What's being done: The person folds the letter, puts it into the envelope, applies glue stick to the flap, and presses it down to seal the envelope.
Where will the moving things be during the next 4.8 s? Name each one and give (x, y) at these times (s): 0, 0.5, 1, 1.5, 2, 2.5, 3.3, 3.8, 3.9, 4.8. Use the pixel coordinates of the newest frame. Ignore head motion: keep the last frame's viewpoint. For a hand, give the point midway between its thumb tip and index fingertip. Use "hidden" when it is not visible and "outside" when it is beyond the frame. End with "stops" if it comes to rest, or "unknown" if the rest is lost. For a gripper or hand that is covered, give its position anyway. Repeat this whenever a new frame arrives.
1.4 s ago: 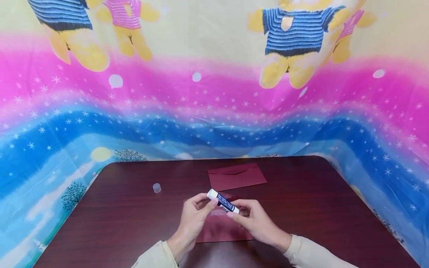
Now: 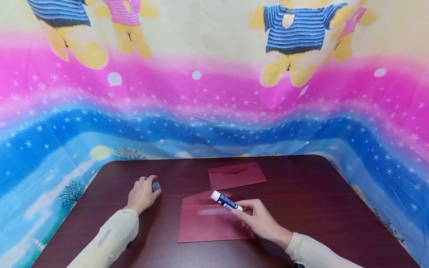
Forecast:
blue and white glue stick: (227, 202) (227, 202) (228, 200) (229, 198) (225, 200) (221, 204) (221, 208) stops
clear glue stick cap: (156, 186) (157, 187) (165, 184) (183, 186) (195, 193) (201, 199) (202, 207) (204, 212) stops
left hand: (160, 185) (160, 190) (167, 182) (187, 184) (198, 191) (203, 197) (207, 207) (209, 213) stops
right hand: (233, 211) (233, 210) (235, 209) (234, 207) (231, 208) (226, 211) (226, 214) (226, 217) stops

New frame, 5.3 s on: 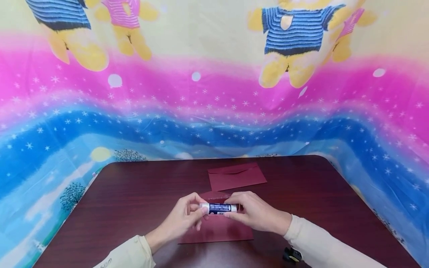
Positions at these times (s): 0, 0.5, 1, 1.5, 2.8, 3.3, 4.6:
blue and white glue stick: (219, 208) (221, 214) (225, 213) (237, 206) (285, 193) (296, 191) (303, 193)
clear glue stick cap: (204, 208) (207, 211) (212, 210) (228, 200) (276, 182) (289, 181) (296, 184)
left hand: (211, 209) (213, 212) (216, 209) (214, 211) (212, 219) (212, 221) (211, 223)
right hand: (224, 214) (221, 218) (226, 218) (240, 213) (287, 197) (299, 194) (306, 198)

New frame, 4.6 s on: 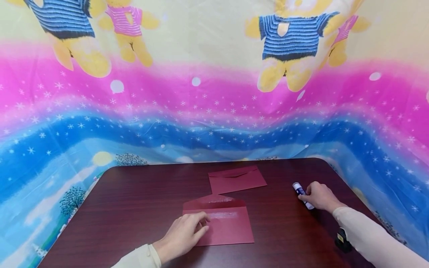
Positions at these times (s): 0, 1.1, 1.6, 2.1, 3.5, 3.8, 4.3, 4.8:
left hand: (211, 226) (212, 226) (212, 227) (213, 227) (198, 209) (197, 207) (199, 211) (202, 214)
right hand: (306, 200) (306, 199) (306, 200) (305, 200) (267, 196) (254, 202) (238, 211) (236, 216)

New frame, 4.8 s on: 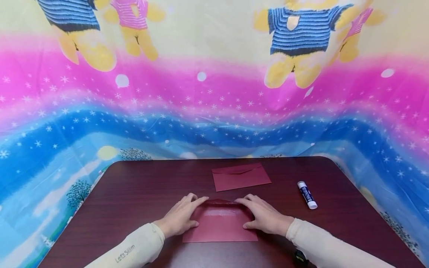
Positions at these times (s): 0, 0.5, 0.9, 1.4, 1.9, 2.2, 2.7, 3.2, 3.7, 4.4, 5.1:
left hand: (206, 211) (205, 218) (208, 220) (231, 224) unknown
right hand: (240, 214) (239, 220) (237, 224) (236, 224) (236, 224) (236, 223) (235, 224) (213, 229) (217, 231) (241, 227) (241, 226)

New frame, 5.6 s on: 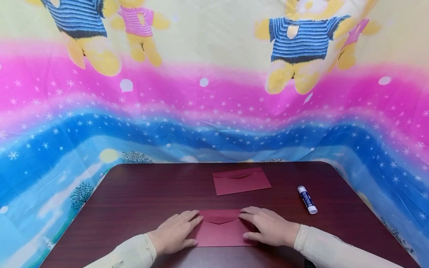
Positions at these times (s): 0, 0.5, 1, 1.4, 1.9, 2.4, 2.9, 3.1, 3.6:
dark red envelope: (219, 228) (218, 227) (215, 227) (201, 222) (186, 212) (184, 195) (186, 185) (187, 184) (187, 182)
left hand: (202, 232) (204, 238) (199, 245) (187, 238) (172, 229) (171, 210) (173, 200) (174, 198) (176, 193)
right hand: (243, 227) (244, 237) (240, 244) (226, 238) (208, 226) (203, 210) (203, 200) (203, 197) (203, 194)

